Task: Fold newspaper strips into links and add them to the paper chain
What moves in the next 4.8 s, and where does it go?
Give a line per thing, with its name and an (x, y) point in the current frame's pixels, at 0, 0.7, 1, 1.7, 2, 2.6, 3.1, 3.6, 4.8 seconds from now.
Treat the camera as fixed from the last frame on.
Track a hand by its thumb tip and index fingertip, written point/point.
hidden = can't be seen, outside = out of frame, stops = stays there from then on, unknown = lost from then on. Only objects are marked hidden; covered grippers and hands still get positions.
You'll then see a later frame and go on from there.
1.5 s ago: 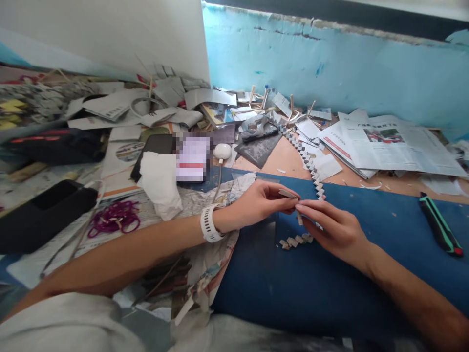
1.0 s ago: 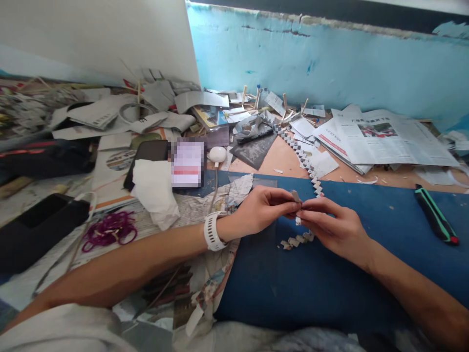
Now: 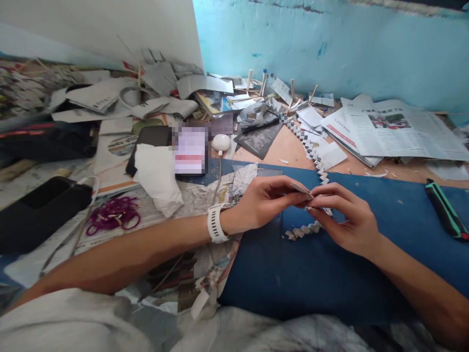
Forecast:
folded newspaper strip: (303, 192) (302, 198) (302, 198) (302, 197) (304, 191) (305, 193) (300, 202) (305, 198) (303, 200)
left hand: (308, 199)/(309, 196) (308, 213)/(313, 194) (307, 204)/(310, 196) (310, 206)/(310, 195) (310, 202)/(304, 191) (302, 193)/(292, 183) (300, 198)/(300, 183) (304, 204)/(303, 196) (305, 207)/(301, 201)
right hand: (313, 211)/(308, 208) (315, 207)/(315, 204) (312, 206)/(310, 198) (314, 207)/(314, 205) (313, 209)/(313, 209) (316, 207)/(310, 198) (309, 214)/(299, 210) (311, 207)/(311, 200) (309, 212)/(305, 211)

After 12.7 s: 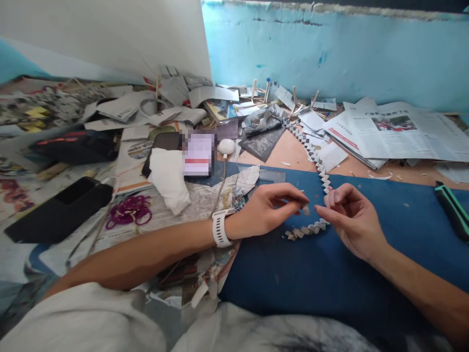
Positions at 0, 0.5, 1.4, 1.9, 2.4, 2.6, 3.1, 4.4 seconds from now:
folded newspaper strip: (306, 209) (317, 221) (312, 213) (296, 189) (298, 194) (300, 195) (303, 196) (307, 202)
left hand: (307, 206)/(310, 205) (319, 219)/(320, 210) (316, 213)/(317, 206) (301, 193)/(292, 185) (300, 199)/(304, 192) (300, 202)/(303, 195) (300, 202)/(303, 196) (300, 215)/(316, 204)
right hand: (319, 210)/(338, 205) (326, 222)/(345, 223) (322, 223)/(337, 226) (301, 202)/(299, 199) (304, 207)/(300, 205) (304, 206)/(304, 201) (309, 203)/(309, 197) (310, 212)/(311, 209)

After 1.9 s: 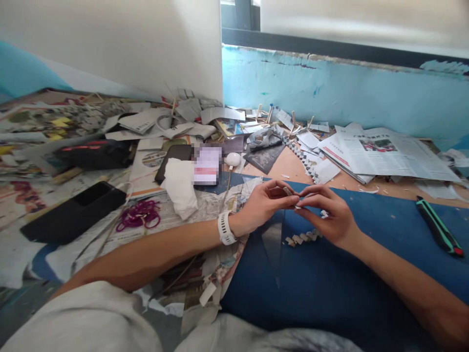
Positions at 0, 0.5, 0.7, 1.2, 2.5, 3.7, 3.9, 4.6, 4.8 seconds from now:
folded newspaper strip: (296, 198) (297, 203) (299, 204) (302, 204) (305, 210) (290, 196) hidden hidden hidden
zigzag paper chain: (307, 167) (307, 167) (307, 167) (307, 167) (307, 167) (307, 167) (313, 179) (319, 177) (318, 177)
left hand: (300, 201)/(292, 195) (299, 207)/(302, 201) (299, 209)/(301, 204) (299, 209)/(302, 204) (299, 221)/(313, 210) (290, 203)/(298, 192) (292, 207)/(301, 202) (294, 219)/(295, 211) (293, 219)/(296, 217)
right hand: (300, 210)/(298, 207) (303, 215)/(299, 212) (302, 214)/(302, 209) (307, 211)/(307, 205) (308, 219)/(309, 215) (298, 244)/(300, 222) (293, 235)/(295, 219) (306, 206)/(297, 199) (304, 207)/(302, 205)

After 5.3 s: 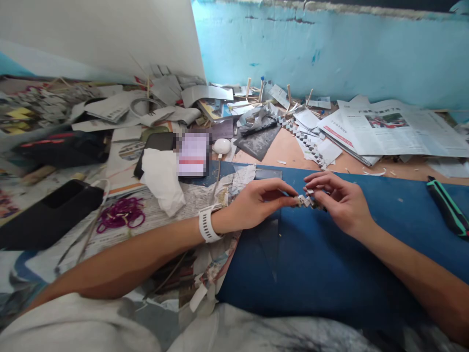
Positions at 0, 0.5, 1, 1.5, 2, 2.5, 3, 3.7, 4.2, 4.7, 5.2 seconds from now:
folded newspaper strip: (296, 199) (298, 194) (302, 193) (306, 193) (306, 193) (305, 194) (302, 198) (301, 200) (301, 197) (302, 202) (299, 206)
left hand: (297, 202)/(299, 197) (296, 202)/(301, 192) (300, 203)/(302, 195) (305, 208)/(308, 195) (304, 209)/(306, 193) (300, 206)/(305, 192) (304, 208)/(297, 202) (301, 199)/(295, 200) (297, 193)/(296, 194) (300, 200)/(295, 198) (302, 205)/(291, 204)
right hand: (313, 190)/(309, 189) (302, 204)/(301, 195) (309, 198)/(313, 196) (310, 202)/(316, 200) (311, 202)/(319, 201) (309, 204)/(315, 202) (307, 208)/(308, 208) (305, 208)/(307, 207) (307, 207)/(308, 204) (306, 208)/(304, 205) (305, 214)/(298, 210)

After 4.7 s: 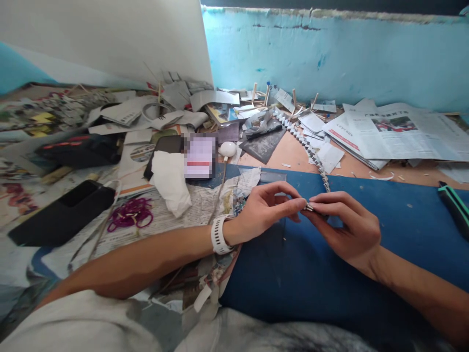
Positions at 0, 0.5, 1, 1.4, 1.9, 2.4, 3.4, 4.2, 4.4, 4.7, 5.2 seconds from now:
folded newspaper strip: (307, 206) (304, 210) (301, 200) (302, 206) (306, 198) (308, 202) (307, 200) (309, 205) (309, 206) (307, 204) (304, 196)
left hand: (305, 204)/(300, 202) (307, 210)/(296, 208) (297, 193)/(292, 196) (299, 198)/(294, 200) (302, 207)/(300, 196) (306, 214)/(302, 203) (303, 210)/(302, 198) (304, 215)/(311, 202) (305, 216)/(311, 203) (306, 216)/(306, 199) (300, 206)/(297, 197)
right hand: (311, 213)/(310, 209) (310, 218)/(303, 214) (310, 214)/(302, 195) (313, 212)/(306, 202) (328, 202)/(333, 195) (321, 205)/(327, 202) (316, 203)/(320, 196) (317, 208)/(314, 205) (313, 209)/(313, 205) (315, 208)/(316, 199) (319, 215)/(309, 202)

